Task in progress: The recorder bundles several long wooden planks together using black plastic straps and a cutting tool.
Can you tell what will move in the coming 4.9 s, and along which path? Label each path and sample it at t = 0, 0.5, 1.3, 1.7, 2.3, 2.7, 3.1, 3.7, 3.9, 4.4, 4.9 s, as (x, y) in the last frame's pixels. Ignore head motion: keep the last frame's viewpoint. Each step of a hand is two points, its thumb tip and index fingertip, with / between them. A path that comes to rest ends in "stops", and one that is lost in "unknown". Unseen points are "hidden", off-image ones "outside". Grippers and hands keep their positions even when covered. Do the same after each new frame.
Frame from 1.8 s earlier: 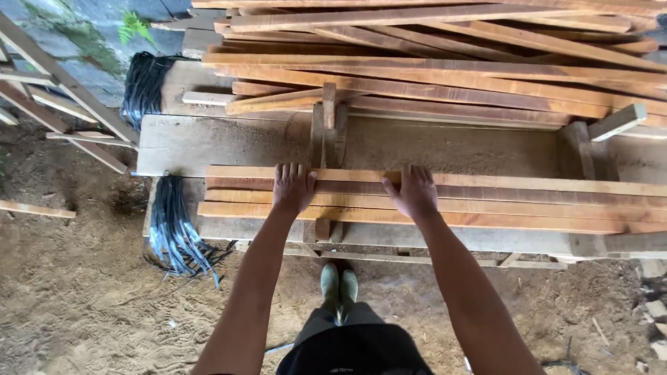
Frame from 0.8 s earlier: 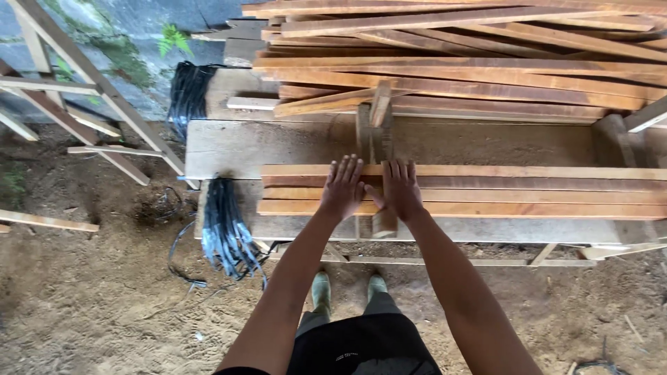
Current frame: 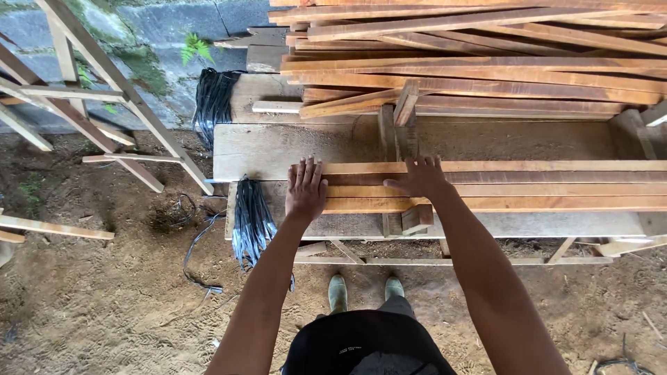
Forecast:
black plastic strap: hidden hidden hidden hidden hidden hidden hidden (234, 196) (240, 186) (304, 173) (351, 188)
left hand: (325, 182)/(321, 162) (324, 180)/(301, 158) (310, 185)/(294, 169) (305, 186)/(293, 171) (282, 198)/(276, 199) (248, 205)/(232, 204) (236, 195)/(233, 194) (237, 193)/(237, 191) (246, 184)/(247, 183) (304, 180)/(304, 175) (348, 199)/(349, 191)
right hand: (385, 183)/(411, 164) (348, 190)/(372, 162) (349, 190)/(374, 164) (349, 186)/(371, 160) (358, 199)/(370, 172) (356, 219)/(367, 177) (355, 224)/(369, 179) (354, 225)/(370, 181) (353, 226)/(369, 180) (351, 195)/(351, 189) (355, 190)/(346, 192)

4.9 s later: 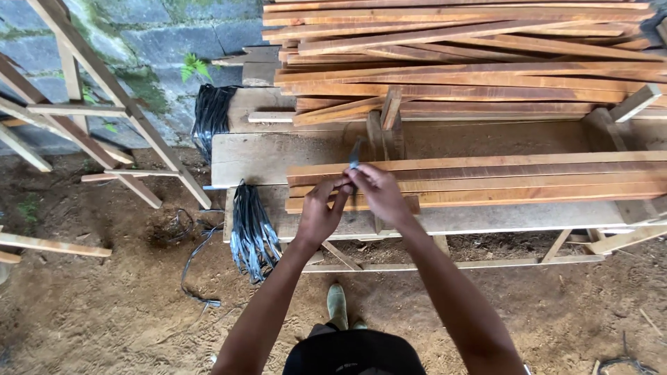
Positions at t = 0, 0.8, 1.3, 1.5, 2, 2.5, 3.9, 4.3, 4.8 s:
black plastic strap: (348, 175) (388, 136) (440, 123) (454, 120) (466, 133) (473, 137) (518, 151) (533, 144) (525, 146)
left hand: (346, 186)/(346, 180) (386, 132)/(393, 134) (401, 115)/(406, 121) (414, 116)/(415, 120) (466, 132)/(466, 132) (479, 137)/(478, 140) (455, 146)/(451, 148) (439, 146)/(433, 147) (458, 200)/(460, 198)
right hand: (352, 175)/(344, 177) (420, 154)/(424, 159) (490, 133)/(496, 142) (512, 125)/(510, 132) (510, 133)/(507, 114) (490, 140)/(482, 134) (490, 148)/(486, 144) (496, 134)/(494, 130) (482, 135)/(478, 131)

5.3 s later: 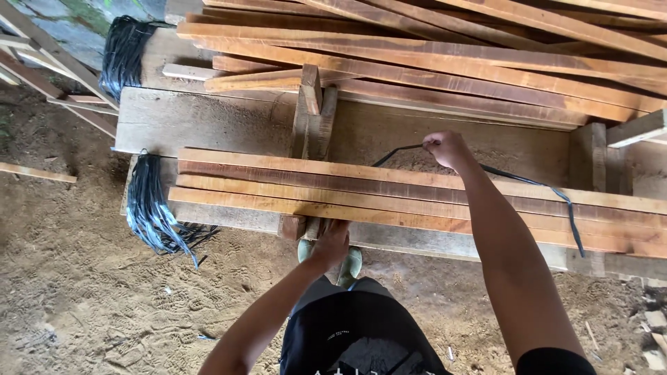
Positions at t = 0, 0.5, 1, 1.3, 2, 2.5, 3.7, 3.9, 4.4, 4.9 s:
black plastic strap: (484, 168) (438, 160) (411, 160) (394, 164) (384, 178) (384, 205) (348, 196) (351, 194) (341, 188) (345, 187)
left hand: (348, 231)/(357, 213) (341, 233)/(346, 220) (362, 227)/(364, 222) (362, 224)/(367, 232) (368, 231)/(372, 243) (372, 219)/(382, 225) (346, 165)/(352, 161) (350, 165)/(345, 160) (352, 167)/(350, 167) (341, 159)/(345, 155)
right hand: (425, 148)/(422, 144) (404, 162)/(396, 167) (394, 165)/(394, 170) (393, 166)/(401, 169) (390, 194)/(385, 195) (392, 179)/(381, 182) (370, 178)/(375, 177) (373, 175)/(376, 179) (364, 159)/(365, 156) (353, 160)/(353, 153)

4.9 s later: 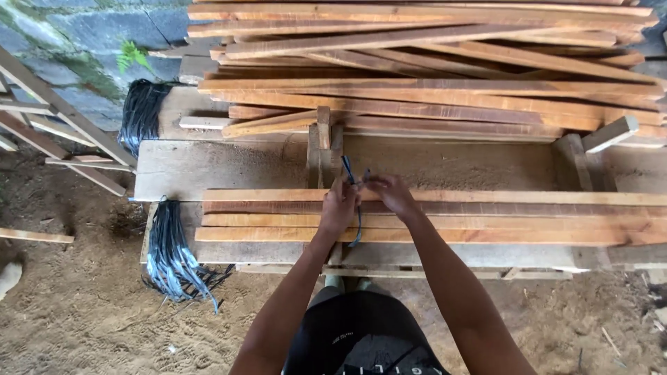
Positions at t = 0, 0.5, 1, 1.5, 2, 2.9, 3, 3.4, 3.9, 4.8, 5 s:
black plastic strap: (359, 210) (359, 213) (358, 207) (359, 197) (359, 194) (362, 204) (361, 204) (360, 202) (358, 201) stops
left hand: (353, 185)/(355, 181) (351, 186)/(352, 183) (357, 192)/(356, 189) (352, 181)/(352, 176) (360, 178)/(357, 175) (365, 187)/(367, 198) (366, 191)/(367, 198) (373, 192)/(364, 197) (362, 189)/(364, 199) (343, 174)/(346, 181) (345, 172)/(344, 175)
right hand: (363, 185)/(362, 179) (364, 183)/(363, 178) (366, 185)/(364, 181) (369, 162)/(371, 160) (362, 168)/(365, 168) (369, 168)/(374, 164) (371, 170)/(377, 167) (367, 175)/(376, 175) (365, 174)/(372, 176) (367, 164)/(366, 164) (367, 161)/(362, 167)

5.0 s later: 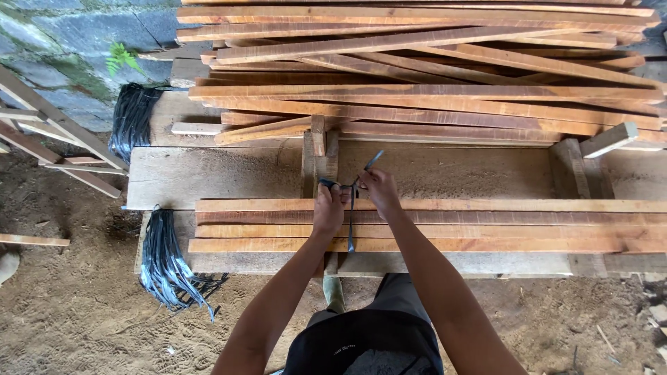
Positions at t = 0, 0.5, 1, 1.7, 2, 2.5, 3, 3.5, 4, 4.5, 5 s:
left hand: (339, 184)/(339, 186) (350, 189)/(354, 186) (343, 192)/(348, 199) (351, 200)/(350, 198) (348, 196)/(348, 197) (348, 193)/(346, 197) (348, 198)/(350, 202) (351, 205)/(347, 206) (354, 183)/(351, 184) (344, 202)/(355, 206) (351, 192)/(360, 194)
right hand: (362, 172)/(357, 177) (353, 181)/(353, 180) (357, 181)/(356, 183) (355, 183)/(353, 182) (353, 187)/(353, 184) (352, 183)/(358, 186) (353, 180)/(358, 185) (357, 179)/(361, 184) (362, 175)/(366, 179) (365, 166)/(362, 169) (370, 161)/(366, 166)

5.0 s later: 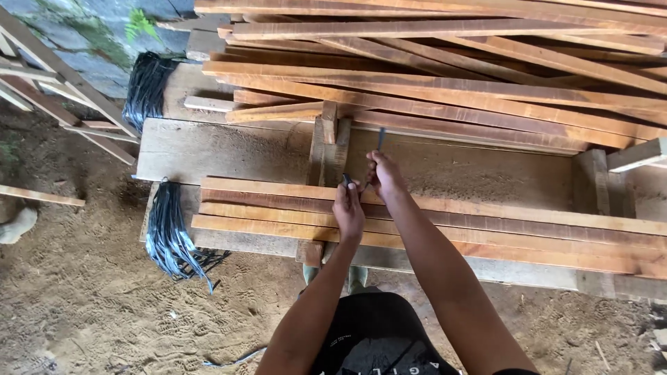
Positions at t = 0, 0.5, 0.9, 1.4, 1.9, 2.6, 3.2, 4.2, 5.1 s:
black plastic strap: (360, 192) (354, 188) (352, 192) (352, 196) (355, 198) (347, 197) stops
left hand: (351, 181)/(360, 185) (349, 185)/(359, 200) (344, 193)/(353, 208) (343, 194)/(354, 201) (346, 196)/(356, 204) (336, 194)/(347, 208) (338, 192)/(349, 203) (344, 198)/(350, 211) (338, 198)/(347, 210)
right hand: (376, 151)/(370, 156) (367, 148)/(368, 155) (363, 147)/(358, 156) (351, 150)/(350, 161) (355, 149)/(353, 159) (359, 157)/(365, 166) (345, 157)/(352, 165) (347, 157)/(345, 166) (353, 157)/(350, 168)

